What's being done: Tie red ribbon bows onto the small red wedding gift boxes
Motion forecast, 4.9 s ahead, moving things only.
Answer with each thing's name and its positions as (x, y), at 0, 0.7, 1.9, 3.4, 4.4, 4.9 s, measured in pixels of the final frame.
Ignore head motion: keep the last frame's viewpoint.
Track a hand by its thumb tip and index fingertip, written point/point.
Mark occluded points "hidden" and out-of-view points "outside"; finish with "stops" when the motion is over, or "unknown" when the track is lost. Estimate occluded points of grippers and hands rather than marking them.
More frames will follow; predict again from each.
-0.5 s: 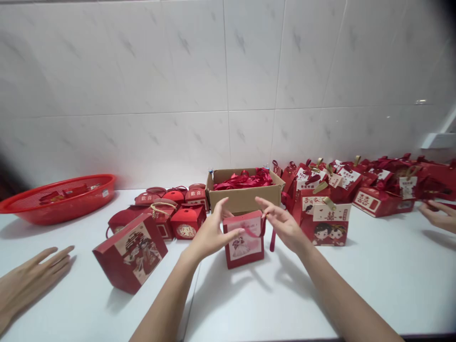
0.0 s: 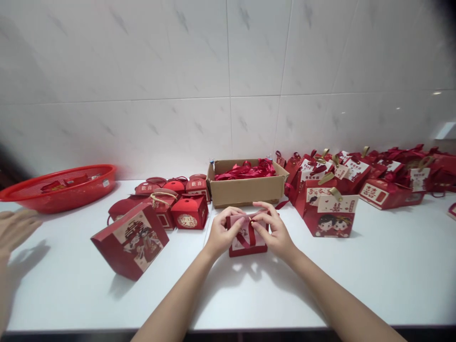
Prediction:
small red gift box with pink picture: (248, 237) (251, 240) (253, 235) (252, 239) (254, 253) (259, 240)
red ribbon: (250, 228) (251, 231) (229, 217) (245, 236) (246, 234) (253, 213)
left hand: (244, 218)/(243, 221) (247, 224)/(247, 228) (226, 210)/(217, 206) (246, 234)/(251, 234) (250, 237)/(255, 236) (254, 227)/(252, 222)
right hand: (255, 223)/(252, 226) (258, 225)/(259, 226) (255, 238)/(260, 235) (255, 238)/(253, 227) (262, 238)/(254, 232) (263, 224)/(271, 206)

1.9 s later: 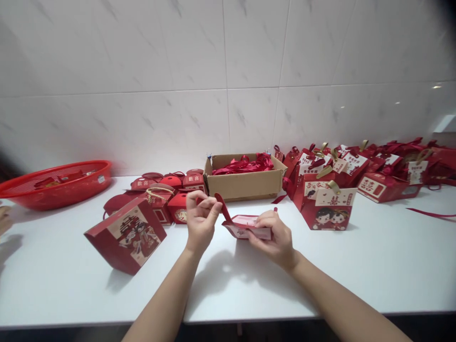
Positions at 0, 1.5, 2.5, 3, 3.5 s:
small red gift box with pink picture: (249, 228) (248, 232) (250, 246) (255, 234) (288, 205)
red ribbon: (225, 211) (241, 229) (242, 228) (249, 207) (289, 185)
left hand: (222, 204)/(213, 200) (242, 228)/(248, 227) (246, 231)/(252, 229) (251, 221)/(249, 216) (248, 228)/(247, 211)
right hand: (252, 232)/(257, 228) (252, 231)/(249, 221) (259, 232)/(250, 225) (260, 218)/(268, 200) (287, 219)/(295, 211)

